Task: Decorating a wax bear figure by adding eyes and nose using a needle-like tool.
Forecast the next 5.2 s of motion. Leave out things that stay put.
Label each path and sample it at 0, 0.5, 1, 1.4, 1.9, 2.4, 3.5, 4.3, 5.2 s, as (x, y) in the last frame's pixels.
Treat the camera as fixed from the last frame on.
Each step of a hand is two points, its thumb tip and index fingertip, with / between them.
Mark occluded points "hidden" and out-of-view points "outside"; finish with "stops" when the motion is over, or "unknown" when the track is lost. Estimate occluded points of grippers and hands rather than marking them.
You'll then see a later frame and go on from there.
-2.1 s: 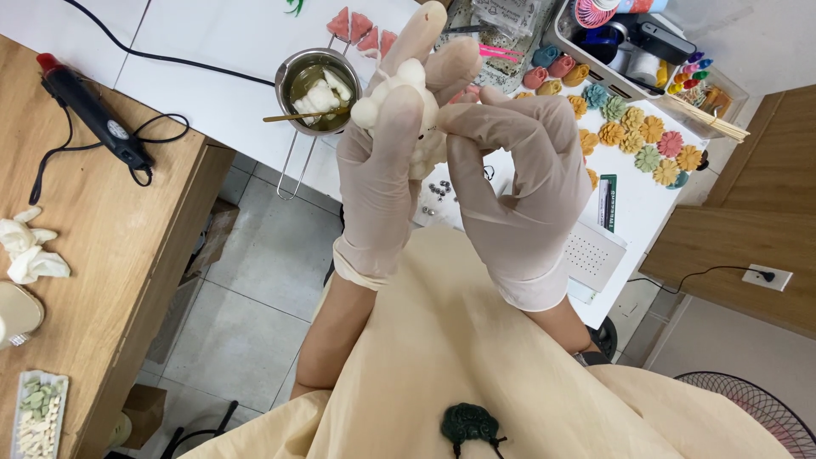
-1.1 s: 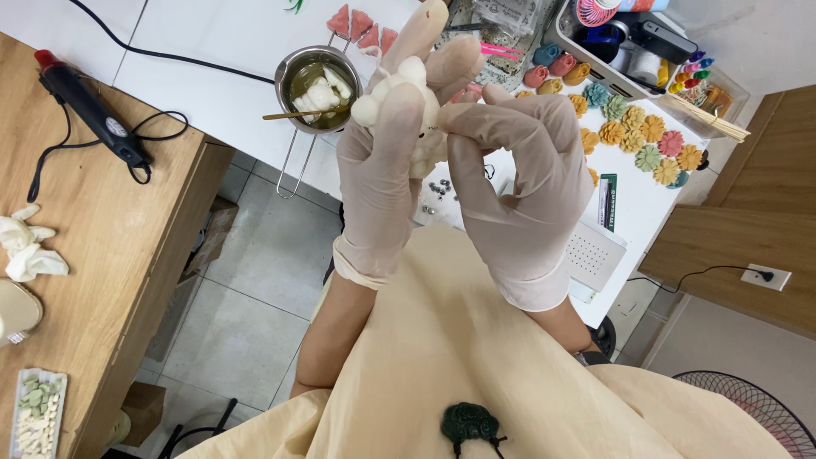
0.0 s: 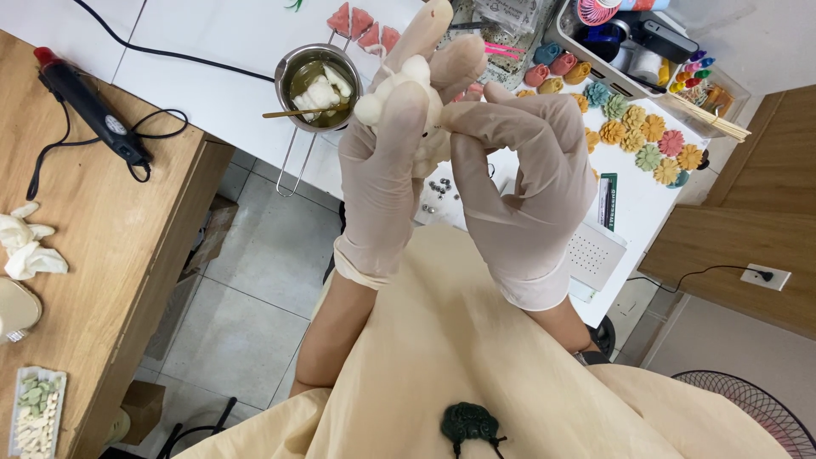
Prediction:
white wax bear figure: (413, 115) (412, 115) (417, 120) (369, 181) (374, 189) (379, 191) (384, 189) (386, 186) (380, 165)
thin needle-like stick tool: hidden hidden (461, 127) (454, 136) (409, 161) (408, 166) (415, 164) hidden (438, 147)
left hand: (404, 92)/(427, 36) (405, 91)/(427, 35) (394, 87)/(434, 35) (361, 154)/(380, 146) (372, 169)/(385, 168) (377, 169)/(388, 168) (385, 166)/(393, 164) (386, 160)/(395, 167) (360, 134)/(399, 124)
right hand: (463, 126)/(462, 119) (459, 125)/(460, 115) (470, 127)/(471, 120) (451, 141)/(454, 133) (402, 166)/(402, 161) (405, 170)/(405, 165) (404, 167)/(410, 162) (411, 178)/(410, 174) (435, 159)/(432, 143)

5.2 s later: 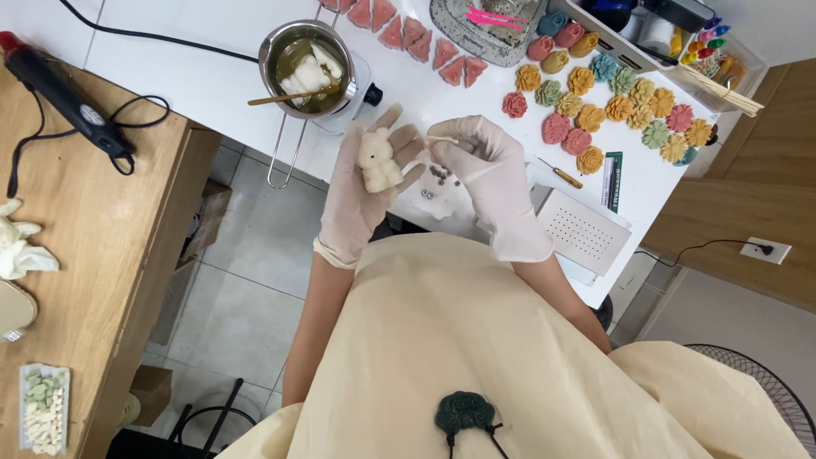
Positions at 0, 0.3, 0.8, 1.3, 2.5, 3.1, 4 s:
white wax bear figure: (377, 159) (399, 142) (414, 139) (406, 122) (420, 114) (421, 115) (429, 119)
thin needle-like stick tool: (440, 139) (440, 137) (453, 141) (474, 152) (490, 144) (489, 140) (494, 144)
left hand: (355, 127)/(398, 114) (357, 99)/(415, 65) (374, 96)/(438, 58) (342, 110)/(391, 20) (335, 143)/(390, 12) (325, 141)/(390, 11) (348, 155)/(411, 12)
right hand: (437, 152)/(434, 135) (439, 148)/(434, 124) (448, 148)/(448, 127) (458, 155)/(462, 140) (479, 145)/(492, 123) (481, 142)/(488, 124) (488, 142)/(519, 124)

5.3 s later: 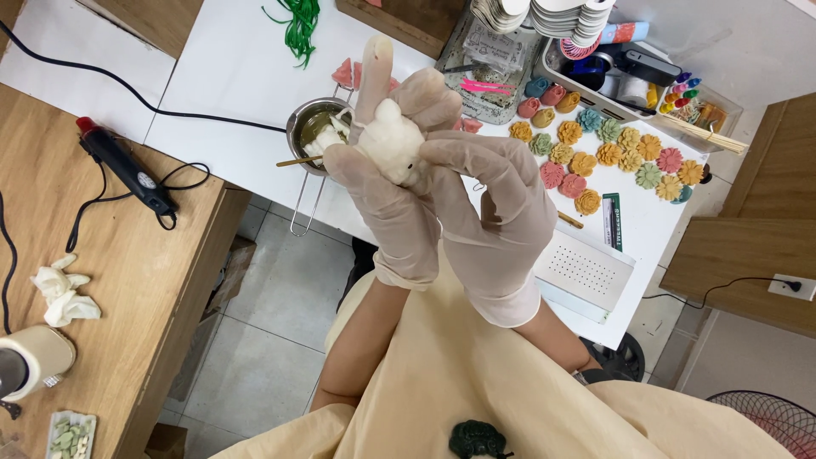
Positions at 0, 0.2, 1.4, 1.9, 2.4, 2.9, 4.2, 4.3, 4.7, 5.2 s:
white wax bear figure: (393, 147) (395, 146) (378, 145) (368, 223) (386, 218) (381, 224) (399, 168) (396, 172) (394, 190) (389, 188)
thin needle-like stick tool: (442, 164) (443, 160) (444, 156) (419, 179) (398, 173) (409, 156) (441, 152) (435, 159) (434, 176) (431, 179)
left hand: (323, 169)/(381, 65) (322, 168)/(383, 64) (301, 141)/(366, 63) (349, 196)/(382, 198) (369, 192)/(396, 198) (365, 198)/(394, 206) (389, 169)/(396, 129) (404, 190)/(395, 121) (427, 218)/(419, 153) (424, 217)/(413, 150)
right hand: (437, 163)/(443, 155) (442, 165)/(444, 147) (446, 161)/(447, 147) (421, 181)/(418, 174) (396, 181)/(391, 178) (405, 168)/(403, 163) (439, 160)/(435, 144) (437, 168)/(431, 153) (435, 182)/(431, 173) (436, 184)/(427, 176)

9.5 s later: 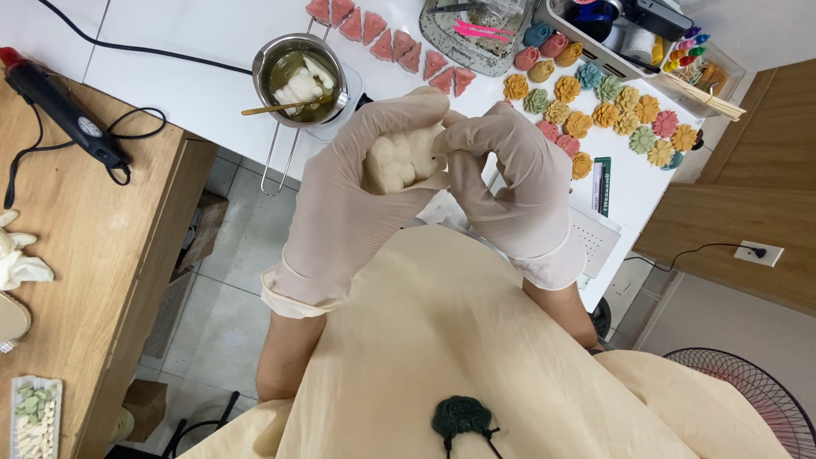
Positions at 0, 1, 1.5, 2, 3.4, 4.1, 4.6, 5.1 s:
white wax bear figure: (405, 158) (406, 159) (407, 159) (407, 158) (409, 137) (383, 149) (334, 181) (308, 190)
thin needle-like stick tool: hidden hidden hidden hidden (441, 138) (432, 144) (411, 151) hidden
left hand: (446, 188)/(435, 110) (447, 191)/(436, 107) (445, 188)/(437, 111) (447, 191)/(434, 110) (432, 163)/(417, 102) (393, 158)/(385, 116) (355, 185)/(329, 156) (302, 189)/(287, 162)
right hand: (466, 142)/(454, 142) (466, 144)/(459, 144) (470, 149)/(468, 147) (470, 152)/(461, 150) (440, 146)/(448, 129) (427, 143)/(424, 141) (410, 156)/(407, 151) (427, 138)/(423, 123)

